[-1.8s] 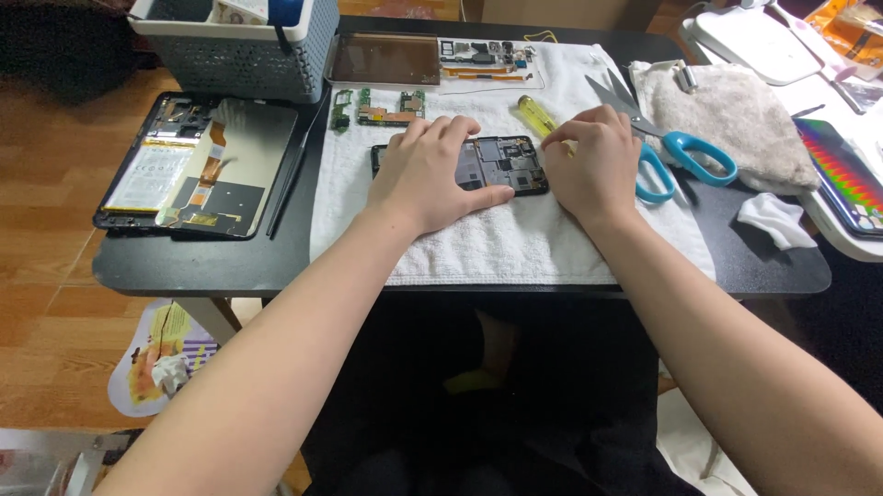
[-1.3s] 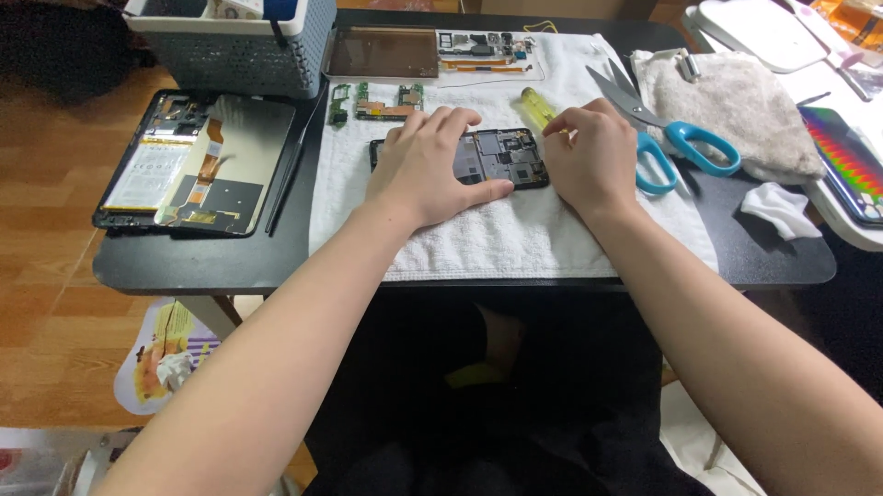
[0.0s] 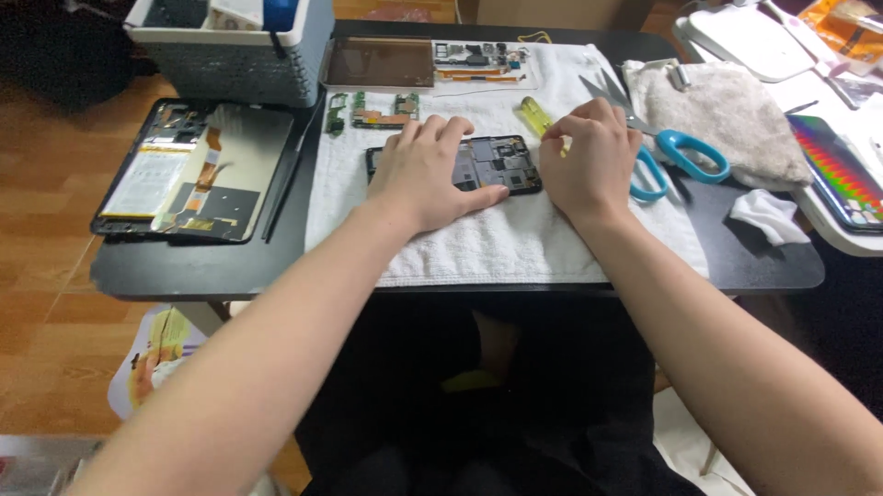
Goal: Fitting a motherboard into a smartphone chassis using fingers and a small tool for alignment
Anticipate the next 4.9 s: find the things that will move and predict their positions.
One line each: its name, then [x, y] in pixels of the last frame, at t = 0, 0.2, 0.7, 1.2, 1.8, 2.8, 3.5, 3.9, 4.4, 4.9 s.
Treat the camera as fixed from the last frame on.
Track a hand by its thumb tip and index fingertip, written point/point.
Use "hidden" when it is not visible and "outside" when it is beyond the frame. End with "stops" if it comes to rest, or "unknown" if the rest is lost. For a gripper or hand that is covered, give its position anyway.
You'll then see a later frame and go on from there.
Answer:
black smartphone chassis: [455, 169] [451, 172] [460, 186] [500, 152] [467, 152] [454, 158] [453, 160] [449, 157] [458, 136] [480, 167]
left hand: [506, 193]/[468, 133] [509, 200]/[469, 121] [500, 154]/[455, 148] [473, 112]/[473, 123] [433, 87]/[468, 100] [424, 67]/[484, 96] [385, 71]/[486, 96] [371, 76]/[430, 97] [335, 74]/[459, 75] [428, 111]/[458, 100]
right hand: [558, 144]/[547, 143] [546, 147]/[540, 146] [524, 137]/[525, 152] [569, 113]/[556, 101] [528, 137]/[510, 128] [513, 164]/[483, 120] [521, 162]/[484, 114] [499, 125]/[479, 80] [464, 196]/[440, 63] [486, 215]/[464, 118]

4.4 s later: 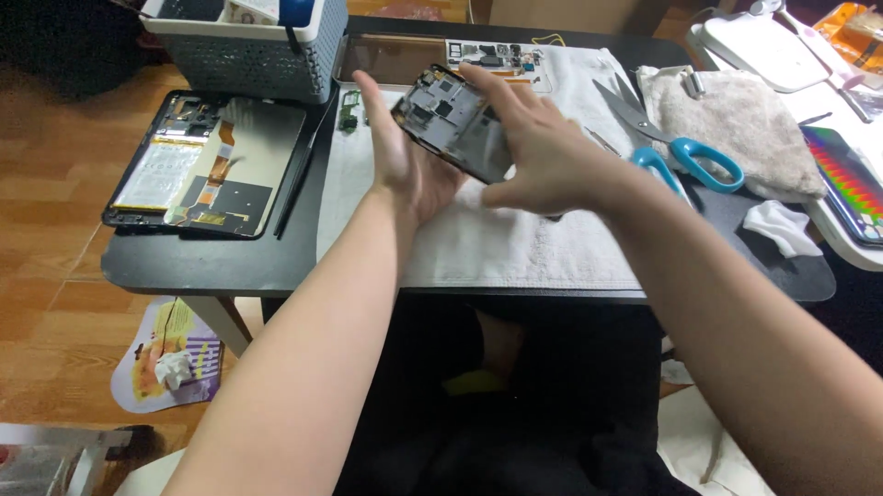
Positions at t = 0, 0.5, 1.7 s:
black smartphone chassis: [476, 141] [496, 171] [498, 171]
left hand: [356, 76]/[478, 78] [446, 114]/[475, 103] [455, 116]/[475, 105]
right hand: [480, 200]/[461, 67] [502, 221]/[482, 122] [471, 168]/[502, 118]

